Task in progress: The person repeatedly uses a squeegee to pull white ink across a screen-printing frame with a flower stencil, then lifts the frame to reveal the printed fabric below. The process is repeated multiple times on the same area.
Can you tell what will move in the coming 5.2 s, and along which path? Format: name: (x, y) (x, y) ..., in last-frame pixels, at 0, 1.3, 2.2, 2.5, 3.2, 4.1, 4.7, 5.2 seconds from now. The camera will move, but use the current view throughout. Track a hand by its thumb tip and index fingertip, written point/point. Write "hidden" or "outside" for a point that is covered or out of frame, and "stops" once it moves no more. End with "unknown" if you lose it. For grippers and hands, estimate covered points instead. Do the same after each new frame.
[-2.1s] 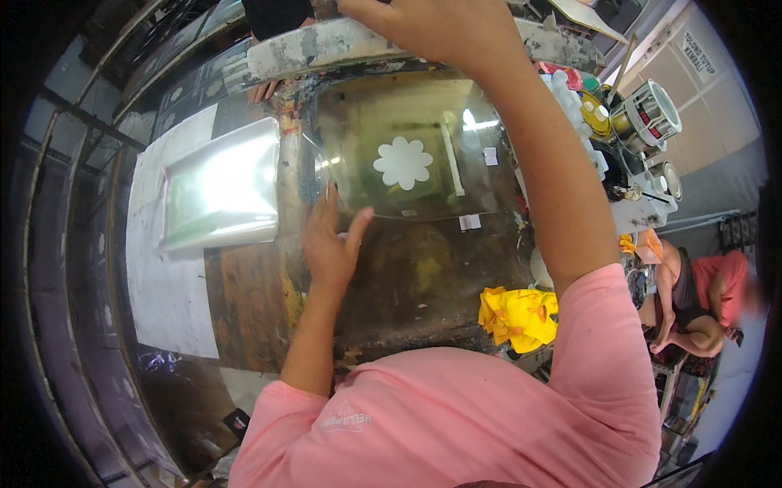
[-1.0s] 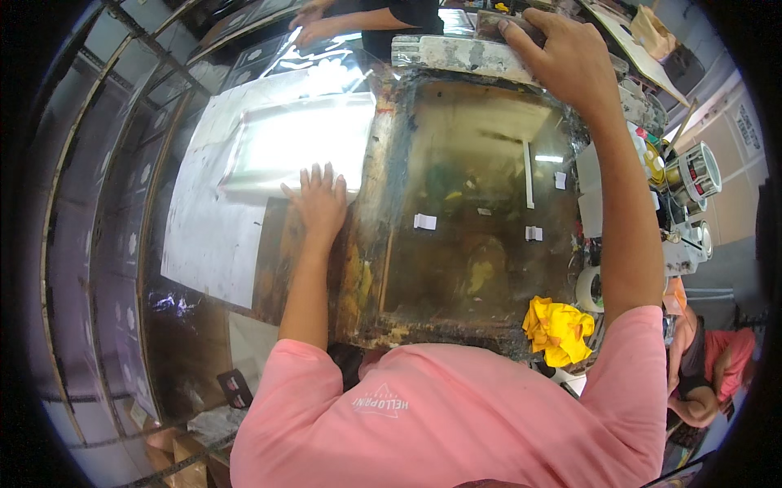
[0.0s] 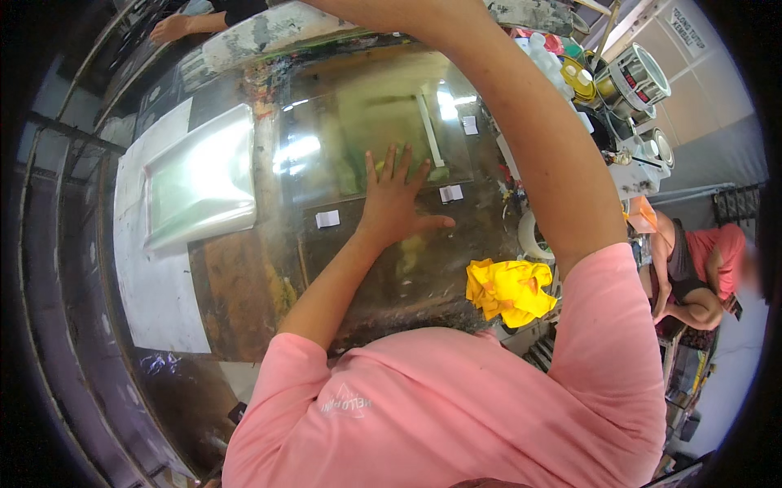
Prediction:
screen-printing frame with flower stencil: (367, 22) (373, 118) (381, 126) (382, 125) (378, 69) (356, 22) (336, 18) (365, 23)
wooden squeegee: hidden (386, 141) (375, 63) (393, 127) (384, 29) outside outside hidden
clear plastic sheet: (373, 140) hidden hidden hidden (372, 142) (252, 136) (215, 107) hidden
clear plastic sheet: hidden hidden hidden hidden hidden hidden (193, 185) (277, 159)
left hand: (449, 224)/(425, 159) (341, 195)/(292, 160) (359, 237)/(300, 195) (354, 232)/(300, 194) (341, 196)/(276, 162) (204, 177)/(184, 172) (235, 200)/(220, 192) (326, 177)/(312, 171)
right hand: outside (366, 156)/(380, 133) (345, 75)/(356, 66) (365, 147)/(377, 128) (316, 42)/(357, 25) outside outside outside

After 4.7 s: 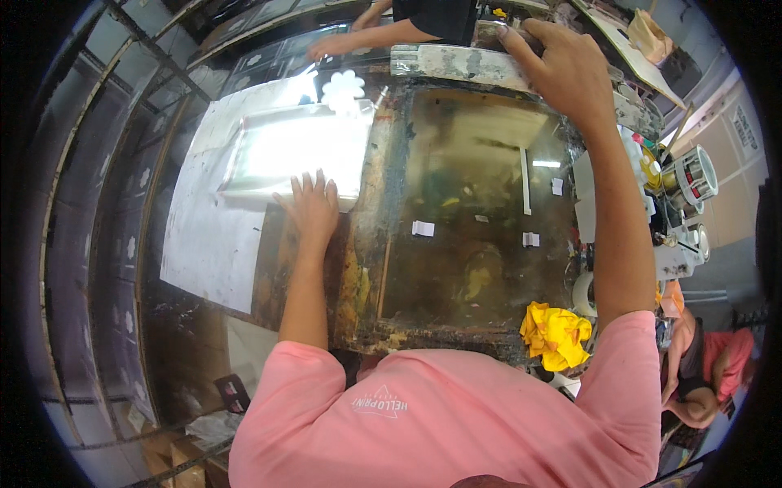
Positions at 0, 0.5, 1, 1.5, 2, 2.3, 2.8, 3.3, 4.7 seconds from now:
screen-printing frame with flower stencil: (507, 67) (527, 81) (525, 74) (518, 78) (515, 113) (493, 162) (486, 164) (489, 159) (517, 60)
wooden squeegee: (519, 37) hidden hidden hidden (530, 81) (499, 205) (491, 164) (492, 130) hidden
clear plastic sheet: (297, 152) (393, 160) (480, 173) (479, 177) (482, 183) hidden hidden hidden (511, 149)
left hand: (331, 183)/(315, 170) (429, 192)/(413, 183) (526, 261)/(516, 204) (527, 263)/(516, 210) (452, 158)/(415, 126) (448, 236)/(416, 195) (437, 258)/(403, 204) (440, 252)/(400, 200) (425, 161)/(399, 137)
right hand: (503, 34)/(523, 34) (498, 33)/(525, 48) (499, 17)/(527, 39) (500, 18)/(530, 39) (499, 71)/(525, 72) (484, 213)/(493, 200) (466, 172)/(475, 160) (468, 139)/(476, 127) (501, 14)/(530, 32)

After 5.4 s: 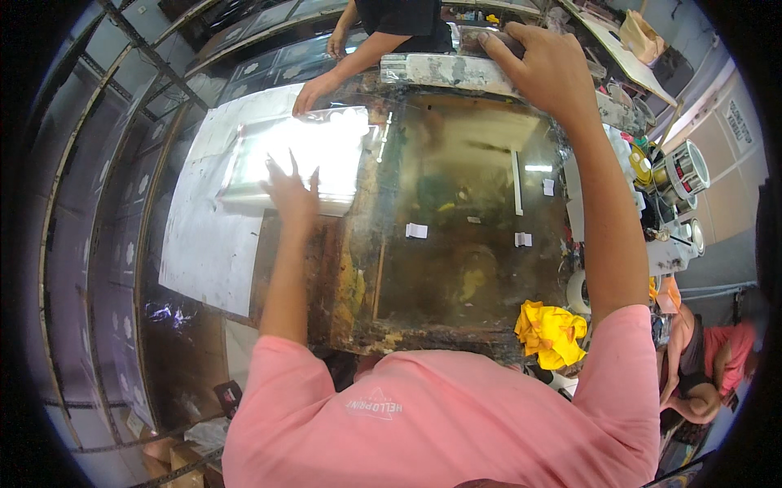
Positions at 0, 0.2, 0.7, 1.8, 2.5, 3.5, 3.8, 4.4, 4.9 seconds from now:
screen-printing frame with flower stencil: (501, 76) (497, 66) (504, 71) (507, 79) (508, 77) (499, 131) (481, 167) stops
wooden squeegee: (507, 44) (509, 36) (509, 40) hidden hidden (519, 104) (488, 218) (480, 113) (488, 185)
clear plastic sheet: hidden (293, 159) (298, 156) (471, 181) (472, 182) (476, 189) stops
left hand: (315, 170)/(284, 150) (342, 190)/(322, 171) (337, 166)/(333, 167) (522, 271)/(512, 213) (521, 266)/(503, 215) (443, 161)/(396, 130) (435, 246)/(399, 205) (432, 256)/(395, 204) (430, 250)/(393, 203)
right hand: (488, 40)/(510, 40) (489, 35)/(513, 33) (486, 35)/(516, 50) (481, 19)/(508, 34) (480, 24)/(513, 41) (476, 94)/(503, 83) (468, 227)/(477, 219) (455, 116)/(466, 112) (465, 197)/(477, 184)

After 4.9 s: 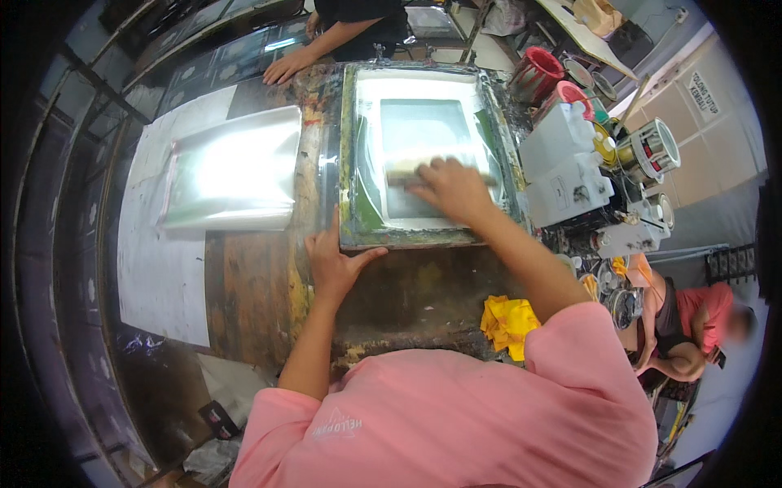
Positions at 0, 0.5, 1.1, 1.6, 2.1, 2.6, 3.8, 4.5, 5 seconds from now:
screen-printing frame with flower stencil: (428, 155) (447, 131) (434, 42) (437, 54) (438, 61) (459, 68) (448, 63) (447, 71) (441, 72)
wooden squeegee: (437, 177) (471, 122) (446, 4) (451, 20) (455, 31) (416, 20) hidden hidden hidden
clear plastic sheet: (422, 190) (422, 190) (414, 153) (276, 125) (262, 108) hidden hidden hidden hidden
clear plastic sheet: hidden hidden hidden hidden (219, 185) (373, 174) (425, 178) (429, 180) (427, 185)
left hand: (381, 253)/(336, 208) (383, 194)/(308, 151) (356, 168)/(330, 143) (228, 166)/(201, 157) (260, 190)/(253, 184) (419, 221)/(397, 190) (236, 170)/(203, 166) (471, 259)/(441, 204) (471, 258)/(447, 208)
right hand: (413, 193)/(425, 176) (425, 121)/(452, 105) (430, 12)/(451, 9) (429, 21)/(458, 2) (429, 30)/(458, 9) (425, 19)/(459, 30) (429, 16)/(465, 30) (426, 2)/(460, 16) (425, 8)/(461, 18)

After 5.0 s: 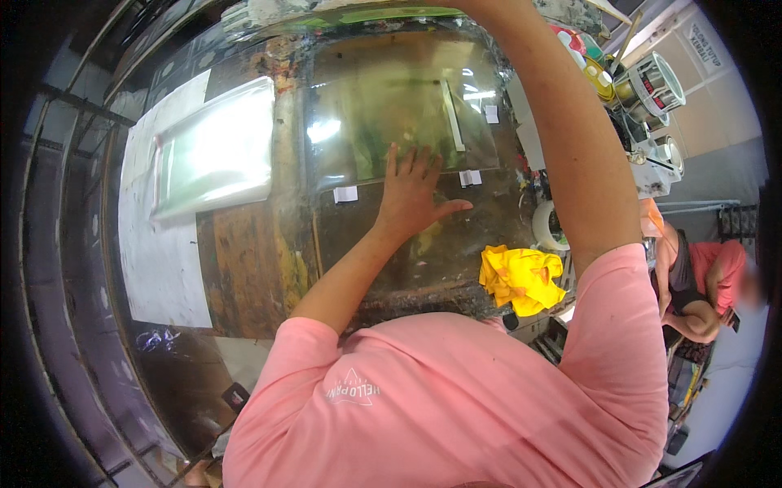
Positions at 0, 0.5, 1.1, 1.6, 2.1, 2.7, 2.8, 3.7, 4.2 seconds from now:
screen-printing frame with flower stencil: (391, 10) (399, 6) (390, 14) (387, 15) (400, 104) (404, 108) (404, 108) (422, 83) outside
wooden squeegee: hidden hidden hidden hidden (420, 151) (401, 71) (396, 50) (432, 83) hidden
clear plastic sheet: (401, 132) (398, 132) (395, 131) (394, 133) hidden hidden hidden (399, 156) (397, 114)
left hand: (465, 207)/(435, 156) (463, 199)/(433, 161) (470, 211)/(449, 155) (462, 193)/(439, 144) (373, 195)/(327, 159) (373, 220)/(321, 175) (373, 218)/(319, 173) (339, 146)/(281, 121) (376, 174)/(333, 147)
right hand: outside outside outside outside (402, 162)/(420, 150) (373, 82)/(383, 73) (367, 58)/(382, 52) (385, 91)/(412, 72) outside

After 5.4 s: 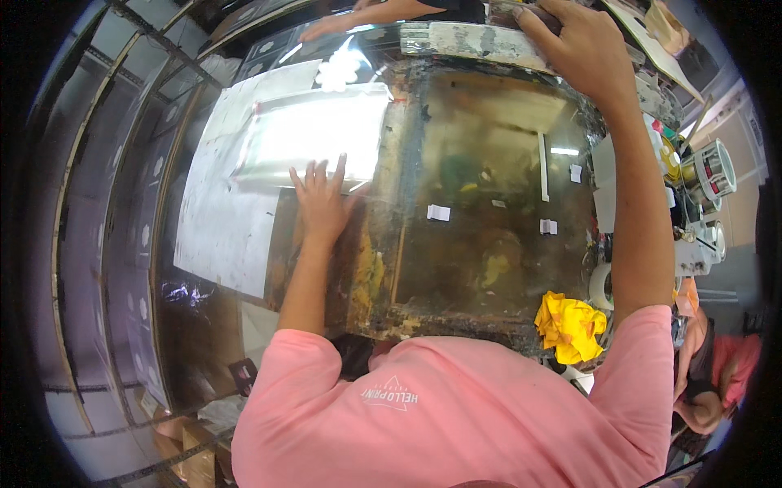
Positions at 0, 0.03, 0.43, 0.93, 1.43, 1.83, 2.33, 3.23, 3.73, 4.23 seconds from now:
screen-printing frame with flower stencil: (519, 49) (522, 50) (534, 50) (536, 59) (527, 64) (526, 66) (507, 141) (503, 143) (512, 140) (526, 77)
wooden squeegee: (532, 17) (531, 18) (532, 17) hidden hidden hidden (515, 178) (507, 93) (516, 190) (539, 42)
clear plastic sheet: (314, 138) (313, 136) (417, 132) (481, 149) (489, 166) (494, 164) hidden hidden hidden (496, 153)
left hand: (357, 191)/(343, 158) (359, 186)/(347, 155) (446, 172)/(443, 141) (542, 233)/(525, 167) (558, 252)/(544, 184) (548, 252)/(535, 195) (462, 210)/(428, 170) (455, 236)/(416, 180) (460, 207)/(419, 162) (465, 218)/(425, 170)
right hand: (519, 14)/(552, 26) (519, 16)/(552, 27) (518, 13)/(548, 24) (516, 9)/(542, 20) outside/(541, 8) outside/(542, 11) (498, 183)/(510, 171) (482, 97)/(490, 89) (501, 195)/(517, 180) (523, 41)/(538, 30)

